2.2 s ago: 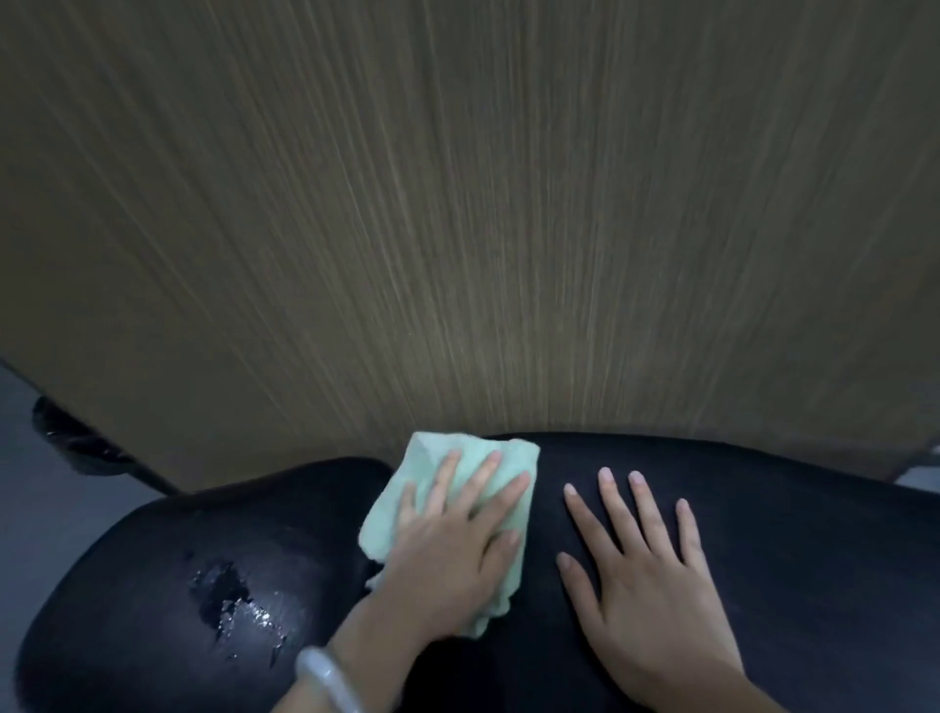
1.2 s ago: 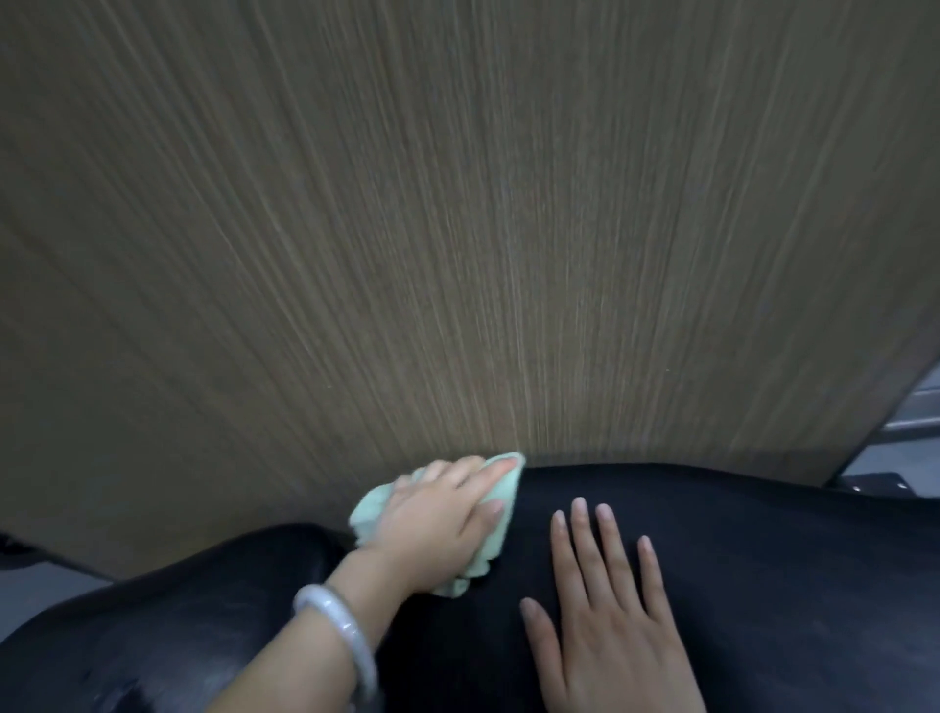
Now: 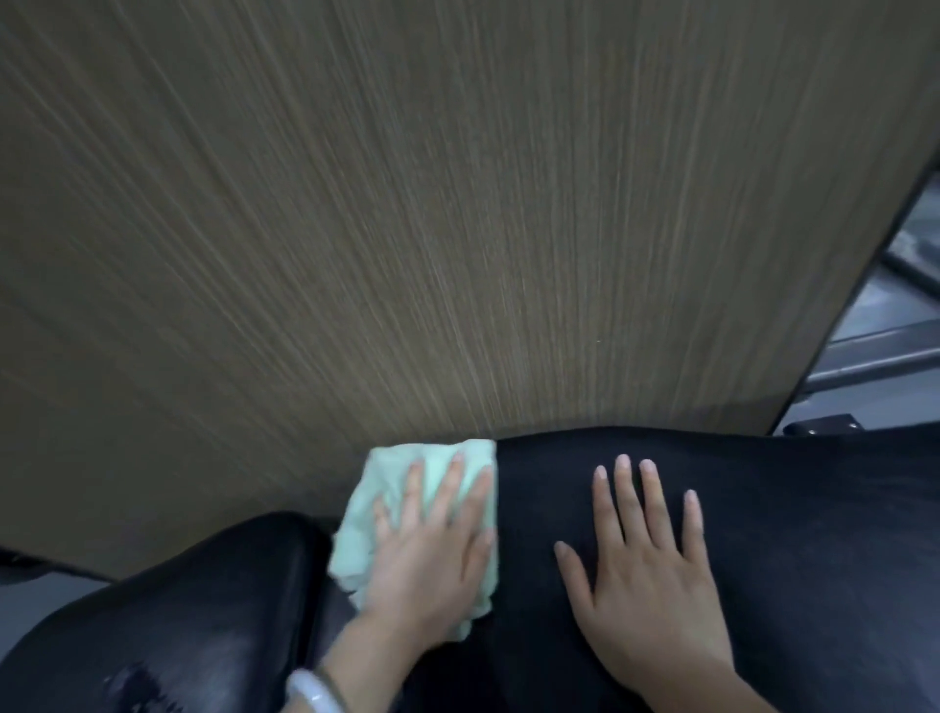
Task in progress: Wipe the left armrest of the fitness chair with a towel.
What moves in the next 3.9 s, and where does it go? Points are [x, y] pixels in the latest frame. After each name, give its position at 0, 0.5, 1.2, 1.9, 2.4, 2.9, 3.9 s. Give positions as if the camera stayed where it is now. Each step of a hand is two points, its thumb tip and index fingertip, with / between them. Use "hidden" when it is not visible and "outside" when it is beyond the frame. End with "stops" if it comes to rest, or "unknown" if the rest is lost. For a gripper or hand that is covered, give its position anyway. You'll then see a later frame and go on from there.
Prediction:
light green towel: [419, 526] [497, 475] [415, 527] [351, 605] outside [337, 702] [354, 597]
left hand: [492, 528]/[493, 467] [561, 451]/[564, 410] [479, 520]/[466, 451] [395, 559]/[377, 500] outside/[392, 678] [391, 654]/[379, 585] [399, 560]/[388, 505]
right hand: [571, 527]/[616, 487] [585, 515]/[617, 484] [566, 521]/[616, 494] [550, 544]/[589, 454] [474, 580]/[501, 518] [470, 600]/[486, 528] [473, 599]/[484, 534]

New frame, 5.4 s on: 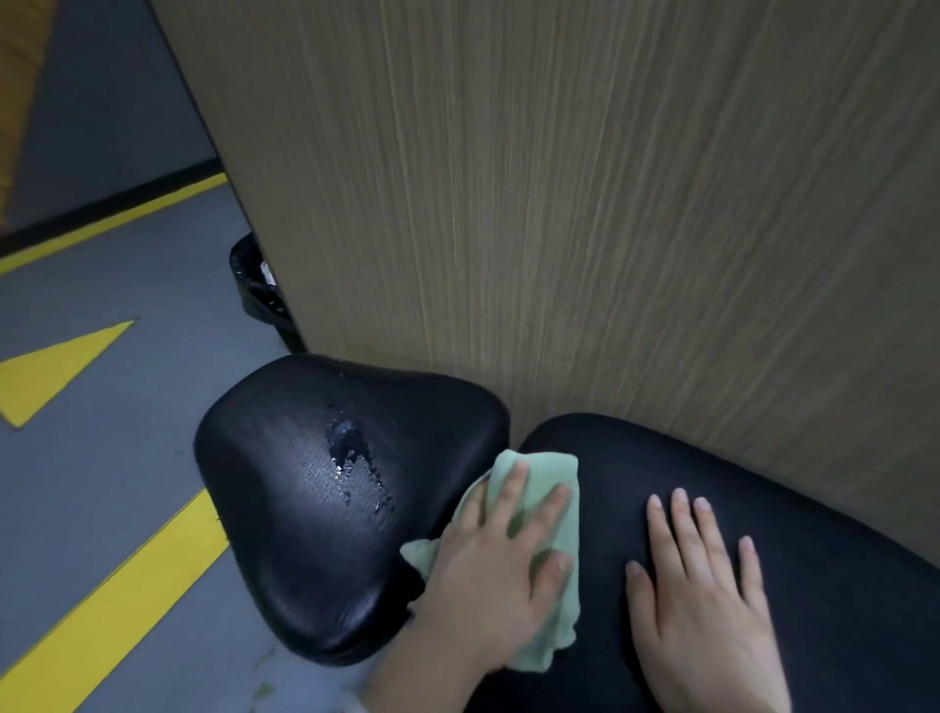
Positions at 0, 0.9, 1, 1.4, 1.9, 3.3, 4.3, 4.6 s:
light green towel: [511, 551] [462, 645] [447, 707] [489, 599] outside [487, 668] [501, 494] [461, 607]
left hand: [565, 559]/[563, 489] [519, 664]/[508, 586] outside/[504, 628] [550, 557]/[521, 494] outside/[515, 699] [571, 687]/[573, 585] [552, 495]/[545, 436] [532, 681]/[521, 573]
right hand: [635, 566]/[655, 509] [634, 553]/[663, 486] [632, 554]/[664, 488] [623, 560]/[658, 493] [622, 557]/[651, 491] [646, 651]/[637, 542] [600, 525]/[616, 458] [604, 519]/[621, 454]

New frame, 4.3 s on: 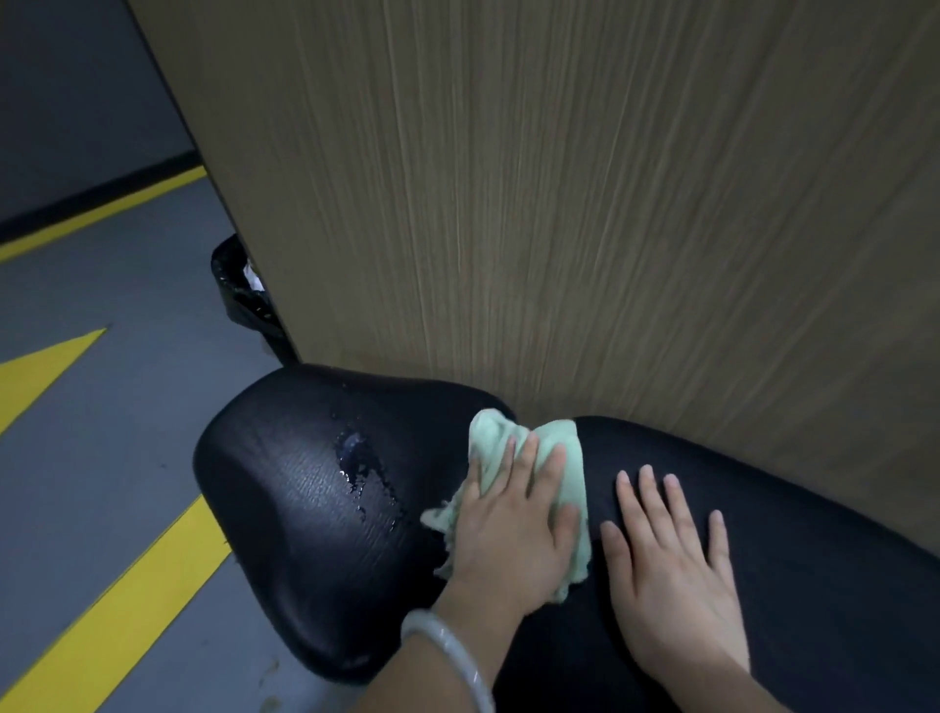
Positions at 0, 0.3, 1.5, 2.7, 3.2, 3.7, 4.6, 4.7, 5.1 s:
light green towel: [517, 503] [485, 619] [349, 462] [282, 423] [278, 428] [308, 524] [260, 504] [260, 498] [302, 425]
left hand: [570, 503]/[557, 442] [561, 688]/[541, 580] [387, 435]/[379, 391] [328, 398]/[326, 360] [329, 409]/[333, 369] [358, 529]/[363, 488] [310, 504]/[316, 439] [312, 499]/[318, 433] [355, 408]/[356, 367]
right hand: [624, 533]/[631, 462] [626, 526]/[636, 459] [560, 521]/[610, 501] [412, 461]/[440, 413] [406, 467]/[432, 431] [405, 480]/[440, 461] [348, 561]/[415, 444] [353, 554]/[418, 444] [360, 535]/[430, 472]

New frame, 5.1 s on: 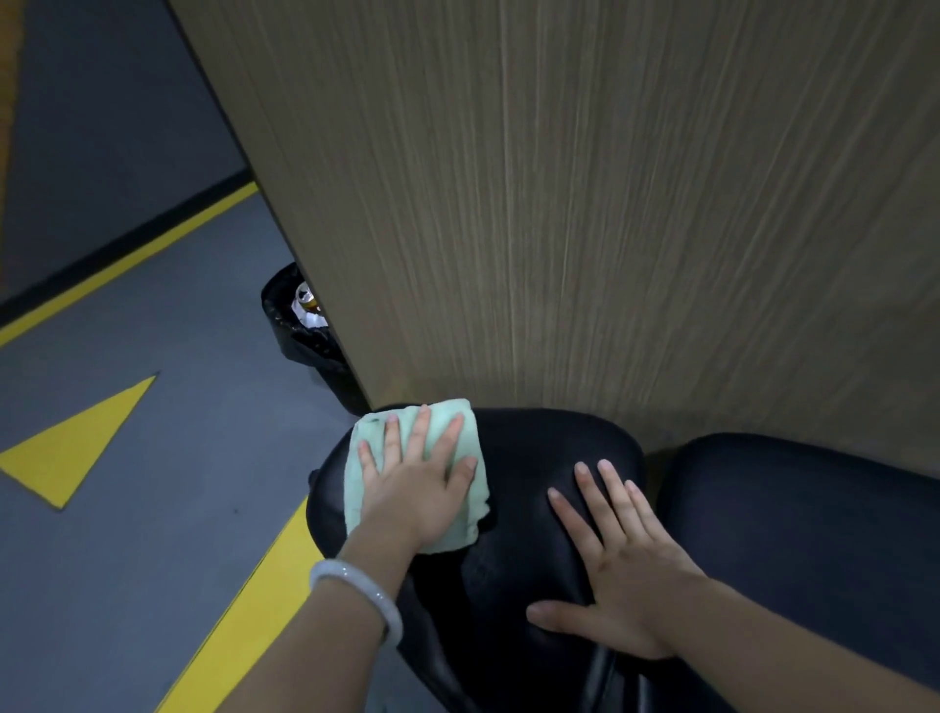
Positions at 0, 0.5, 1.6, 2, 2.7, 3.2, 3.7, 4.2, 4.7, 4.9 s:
light green towel: [416, 475] [409, 492] [412, 448] [392, 520] [410, 570] [396, 480] [444, 542] [488, 608] [510, 491] [532, 562]
left hand: [469, 451]/[459, 406] [466, 476]/[462, 421] [458, 422]/[451, 395] [441, 495]/[425, 442] [463, 564]/[454, 493] [442, 455]/[426, 413] [501, 524]/[479, 454] [555, 605]/[537, 525] [568, 475]/[561, 422] [607, 565]/[589, 483]
right hand: [517, 596]/[557, 512] [523, 603]/[569, 511] [525, 597]/[557, 482] [532, 604]/[575, 516] [522, 604]/[549, 493] [524, 596]/[561, 508] [556, 567]/[550, 477] [590, 548]/[591, 452] [599, 523]/[599, 441] [620, 521]/[618, 447]

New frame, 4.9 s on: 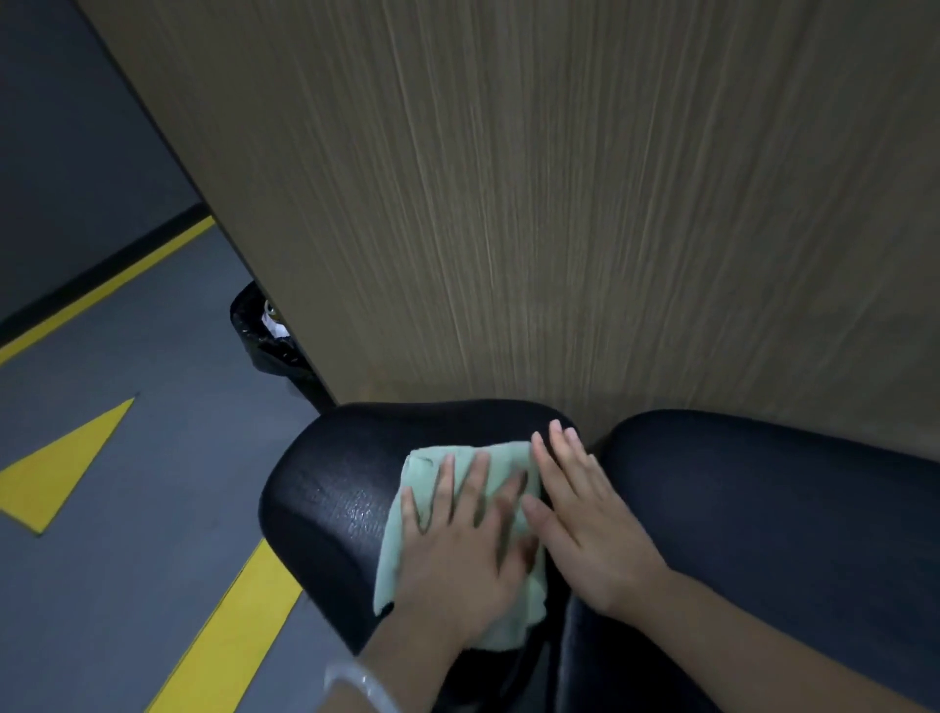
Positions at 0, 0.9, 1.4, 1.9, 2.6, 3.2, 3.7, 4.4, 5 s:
light green towel: [463, 541] [476, 578] [509, 488] [499, 512] [487, 549] [495, 490] [513, 462] [470, 474] [484, 503]
left hand: [530, 538]/[520, 464] [546, 606]/[530, 526] [575, 486]/[566, 422] [571, 508]/[556, 436] [549, 561]/[529, 486] [570, 472]/[505, 401] [582, 427]/[502, 387] [520, 436]/[478, 395] [527, 471]/[479, 451]
right hand: [530, 492]/[539, 426] [610, 518]/[631, 484] [609, 516]/[624, 485] [604, 516]/[624, 480] [611, 509]/[625, 475] [612, 502]/[618, 479] [608, 499]/[614, 464] [603, 501]/[617, 434] [601, 498]/[609, 457]

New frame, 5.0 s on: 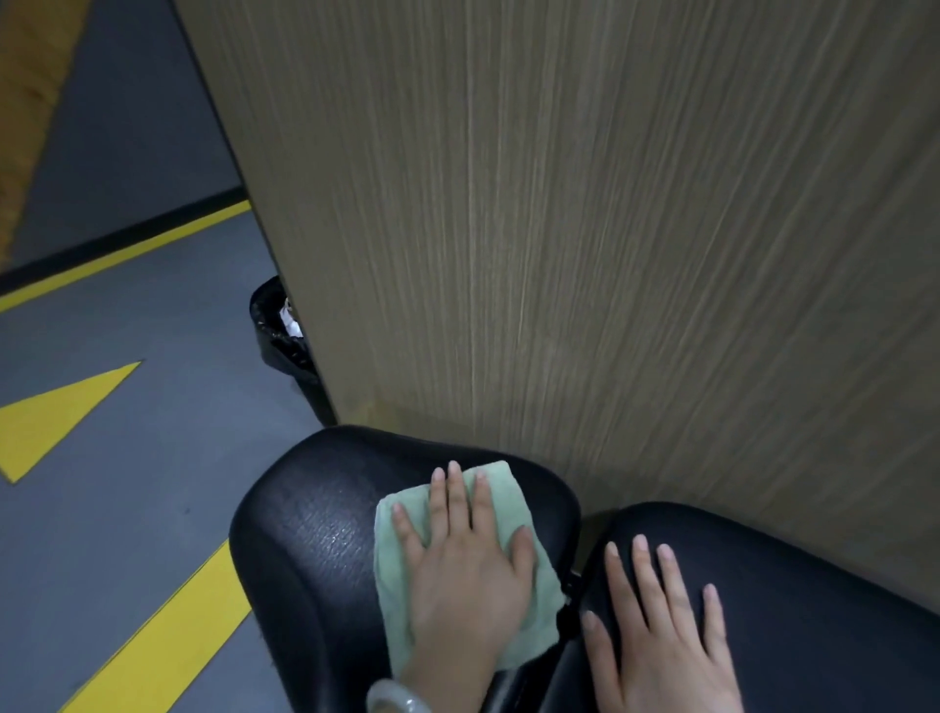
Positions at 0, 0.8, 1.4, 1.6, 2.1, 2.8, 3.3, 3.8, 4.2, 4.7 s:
light green towel: [467, 566] [508, 553] [518, 510] [513, 498] [488, 518] [484, 495] [504, 502] [496, 516] [448, 473] [447, 489]
left hand: [519, 542]/[472, 505] [386, 532]/[353, 520] [394, 544]/[357, 505] [393, 543]/[358, 505] [394, 545]/[360, 502] [397, 547]/[369, 500] [398, 548]/[368, 501] [395, 545]/[365, 501] [401, 546]/[369, 502] [397, 543]/[357, 504]
right hand: [595, 595]/[609, 546] [479, 516]/[487, 448] [476, 481]/[471, 437] [488, 487]/[487, 445] [493, 495]/[462, 502] [431, 490]/[419, 438] [477, 503]/[457, 448] [482, 528]/[454, 469] [413, 467]/[392, 431] [420, 488]/[393, 449]

